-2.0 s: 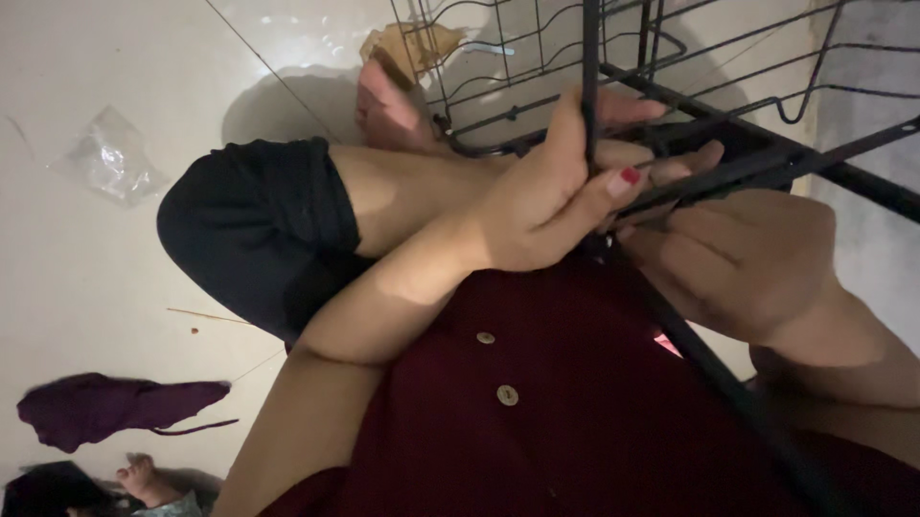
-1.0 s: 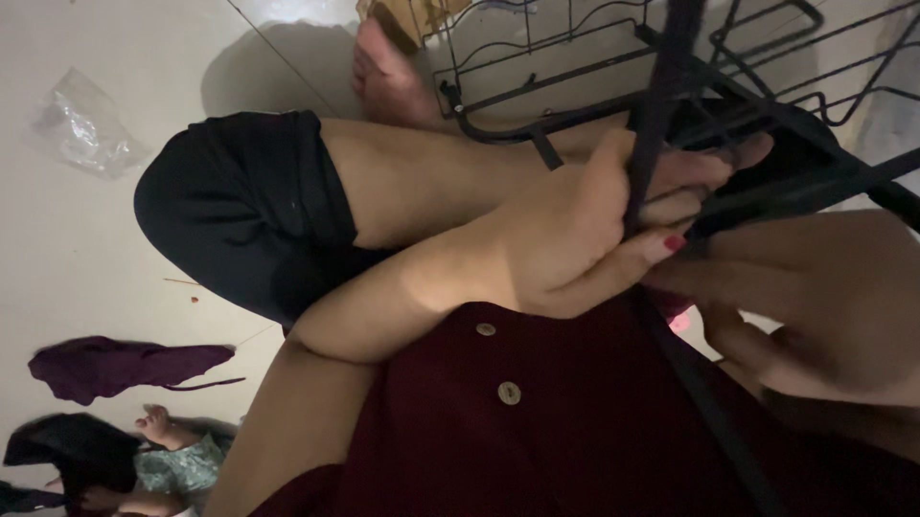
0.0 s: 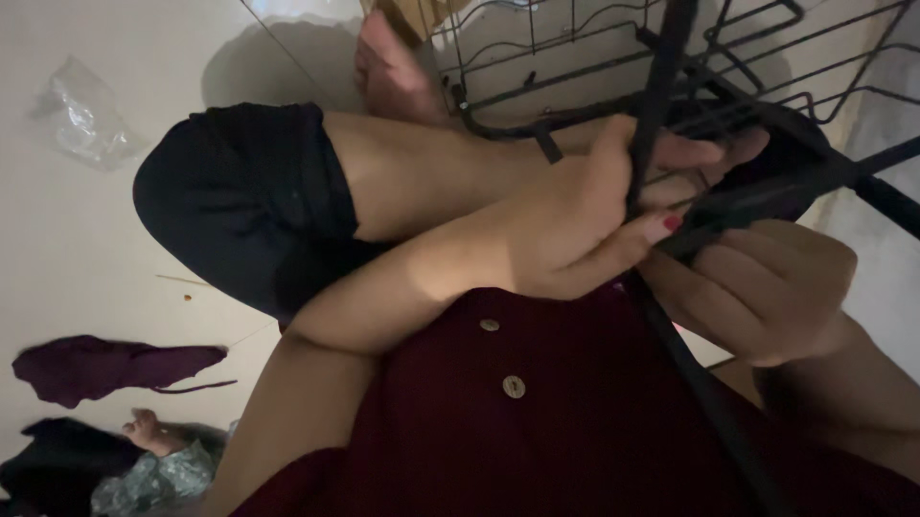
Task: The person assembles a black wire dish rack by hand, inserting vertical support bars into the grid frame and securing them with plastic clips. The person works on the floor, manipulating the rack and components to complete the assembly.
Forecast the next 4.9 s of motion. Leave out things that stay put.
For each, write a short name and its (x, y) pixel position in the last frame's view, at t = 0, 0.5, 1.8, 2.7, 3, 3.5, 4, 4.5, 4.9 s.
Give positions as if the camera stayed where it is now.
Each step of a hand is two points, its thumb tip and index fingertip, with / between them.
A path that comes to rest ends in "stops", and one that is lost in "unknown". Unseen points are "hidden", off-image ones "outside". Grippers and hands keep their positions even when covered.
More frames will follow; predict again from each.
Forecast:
black wire dish rack: (690, 79) (683, 72) (715, 52) (698, 59) (696, 64) (691, 56) stops
small metal nut: hidden hidden hidden hidden (736, 219) (699, 224) (685, 234) (641, 227) (636, 226)
left hand: (662, 215)/(670, 113) (661, 197)/(661, 82) (652, 196)/(664, 102) (646, 179)/(655, 81) (656, 170)/(661, 59) (659, 171)/(662, 56) (657, 166)/(669, 62) stops
right hand: (655, 257)/(654, 250) (648, 254)/(656, 256) (768, 226)/(725, 229) (768, 207)/(726, 214) (753, 211)/(731, 205) (716, 220)/(704, 212) (693, 241)/(686, 221) (659, 223)/(657, 207) (659, 230)/(651, 208)

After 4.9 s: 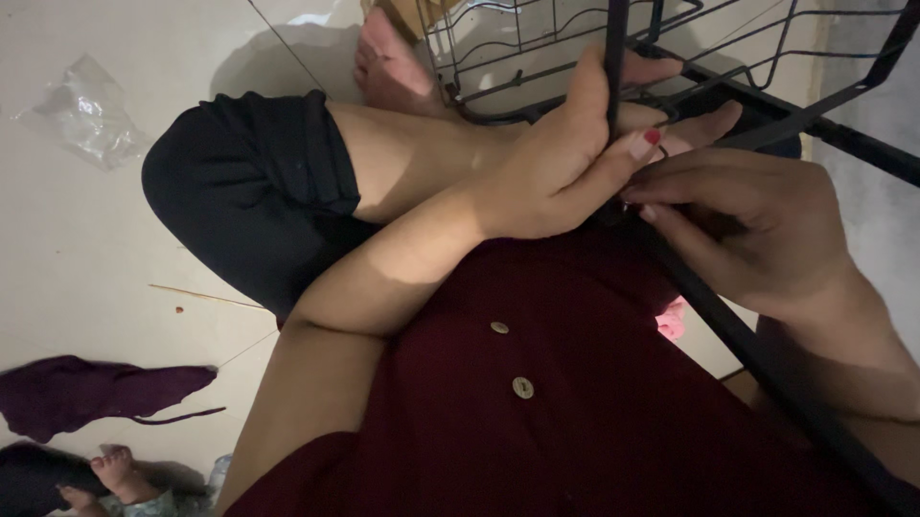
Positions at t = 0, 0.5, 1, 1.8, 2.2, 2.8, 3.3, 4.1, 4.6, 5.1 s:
black wire dish rack: (658, 50) (656, 48) (661, 48) (662, 49) (661, 44) (664, 41) (661, 32) (665, 72) (664, 72) (666, 61)
left hand: (647, 144)/(646, 56) (648, 141)/(647, 50) (642, 129)/(653, 19) (646, 142)/(645, 46) (648, 138)/(642, 32) (644, 132)/(654, 47) (641, 116)/(649, 31) (641, 104)/(636, 3) (643, 99)/outside (647, 98)/outside
right hand: (648, 209)/(640, 188) (634, 217)/(635, 197) (619, 229)/(623, 201) (627, 228)/(633, 200) (617, 229)/(620, 201) (626, 224)/(643, 198) (616, 209)/(643, 195) (603, 101)/(606, 87) (551, 111)/(554, 95) (554, 121)/(553, 104)

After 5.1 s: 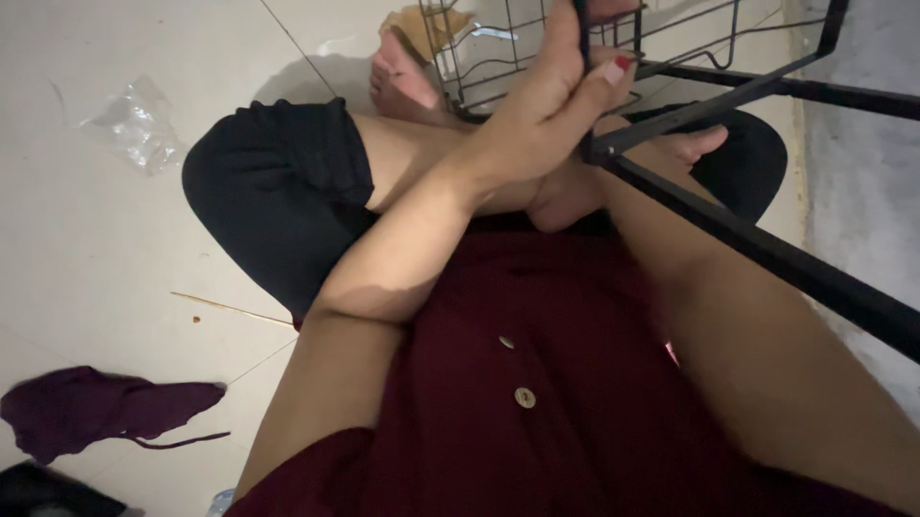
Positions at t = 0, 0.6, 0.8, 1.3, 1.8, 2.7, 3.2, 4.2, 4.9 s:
black wire dish rack: (640, 43) (629, 39) (635, 41) (618, 39) (622, 42) (619, 41) stops
small metal nut: hidden hidden (674, 155) (602, 159) (604, 164) hidden hidden hidden (593, 158)
left hand: (625, 73)/outside (613, 70)/outside (616, 86)/(621, 13) (612, 93)/(614, 29) (614, 93)/(614, 23) (613, 91)/(614, 21) (612, 91)/(613, 21) (606, 88)/(608, 19) (605, 86)/(605, 19)
right hand: (548, 131)/(546, 117) (697, 184)/(695, 175) (694, 166)/(693, 149) (617, 160)/(615, 143) (622, 174)/(614, 155) (602, 186)/(613, 159) (598, 204)/(605, 166) (583, 189)/(596, 162) (577, 188)/(619, 167)

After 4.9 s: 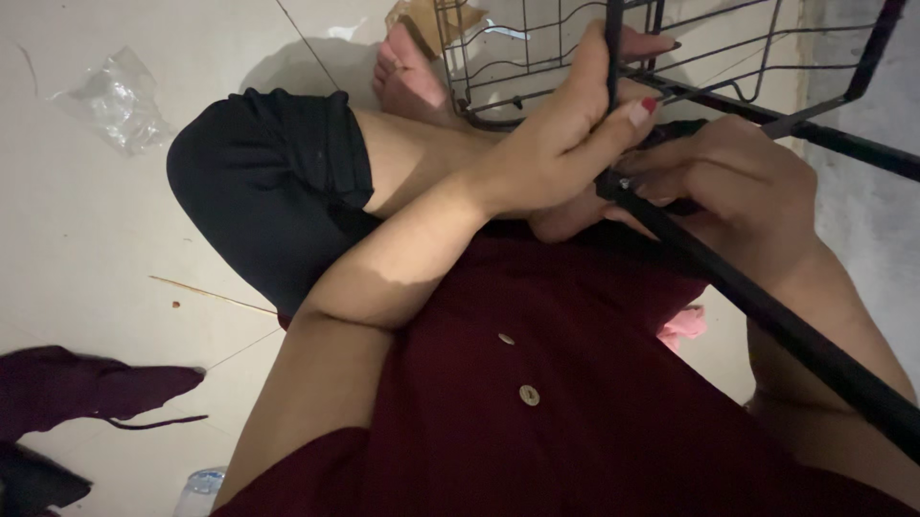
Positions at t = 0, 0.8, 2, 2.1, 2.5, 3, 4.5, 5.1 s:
black wire dish rack: (658, 60) (662, 57) (694, 4) (724, 26) (727, 30) (720, 22) (708, 11) (704, 13)
small metal nut: (625, 184) hidden hidden hidden (650, 184) hidden (635, 159) (636, 167)
left hand: (643, 109)/(649, 38) (646, 114)/(653, 46) (626, 74)/(639, 2) (646, 98)/(665, 33) (638, 99)/(661, 37) (651, 100)/(677, 30) (650, 88)/(673, 19) (649, 86)/(674, 17)
right hand: (606, 213)/(653, 196) (628, 203)/(630, 179) (637, 183)/(609, 167) (653, 196)/(635, 175) (654, 192)/(638, 171) (664, 201)/(637, 170) (658, 169)/(664, 143) (651, 169)/(674, 159)

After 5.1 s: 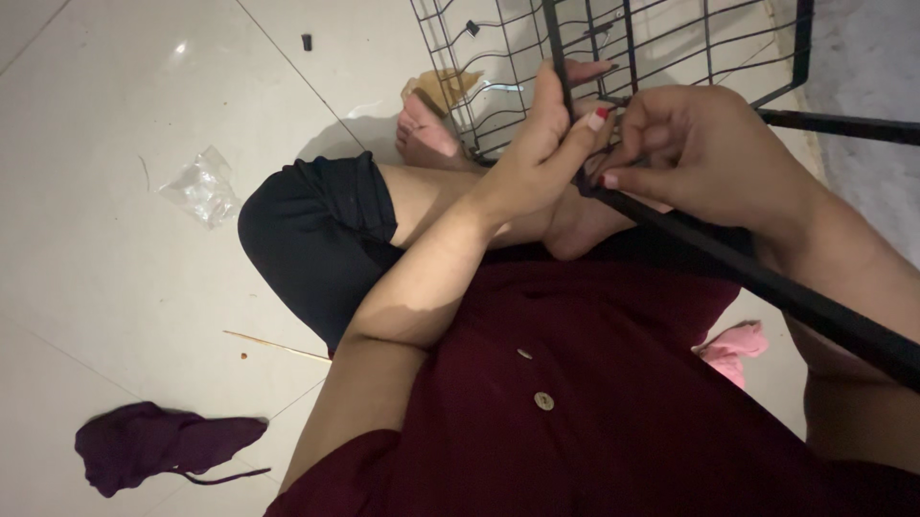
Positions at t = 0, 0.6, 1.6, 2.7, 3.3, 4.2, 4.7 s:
black wire dish rack: (627, 57) (619, 52) (614, 55) (627, 55) (578, 60) (600, 75) (608, 76)
left hand: (598, 118)/(606, 64) (599, 116)/(602, 62) (602, 114)/(600, 63) (595, 80)/(590, 43) (571, 102)/(552, 73) (626, 184)/(610, 162) (617, 163)/(557, 87)
right hand: (609, 182)/(626, 170) (612, 178)/(619, 161) (615, 175)/(603, 173) (649, 178)/(620, 150) (615, 156)/(605, 140) (636, 158)/(635, 161) (759, 90)/(767, 79)

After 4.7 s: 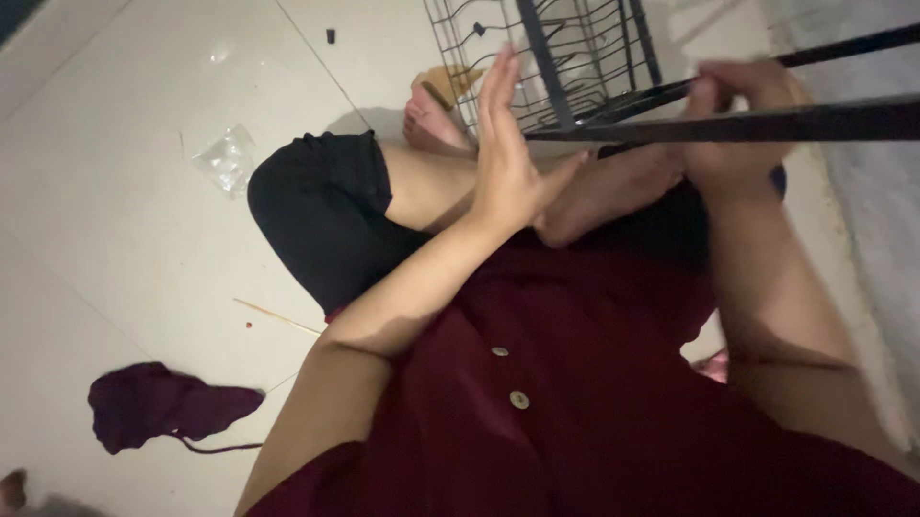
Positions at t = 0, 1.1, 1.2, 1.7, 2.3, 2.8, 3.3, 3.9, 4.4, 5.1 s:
black wire dish rack: (568, 65) (522, 75) (520, 71) (521, 74) (515, 74) (521, 87) (509, 74) (487, 10) (483, 24) (484, 50)
left hand: (580, 150)/(513, 69) (499, 118)/(488, 56) (492, 118)/(482, 61) (478, 115)/(476, 70) (482, 142)/(460, 85) (500, 143)/(491, 107) (483, 126)/(476, 97) (430, 55)/(433, 65) (363, 1)/(375, 29) (404, 30)/(399, 28)
right hand: (708, 78)/(716, 68) (590, 98)/(578, 69) (583, 87)/(579, 67) (575, 61)/(578, 74) (591, 54)/(588, 35) (595, 51)/(591, 42) (585, 30)/(564, 40) outside/(537, 14) outside/(579, 17) outside

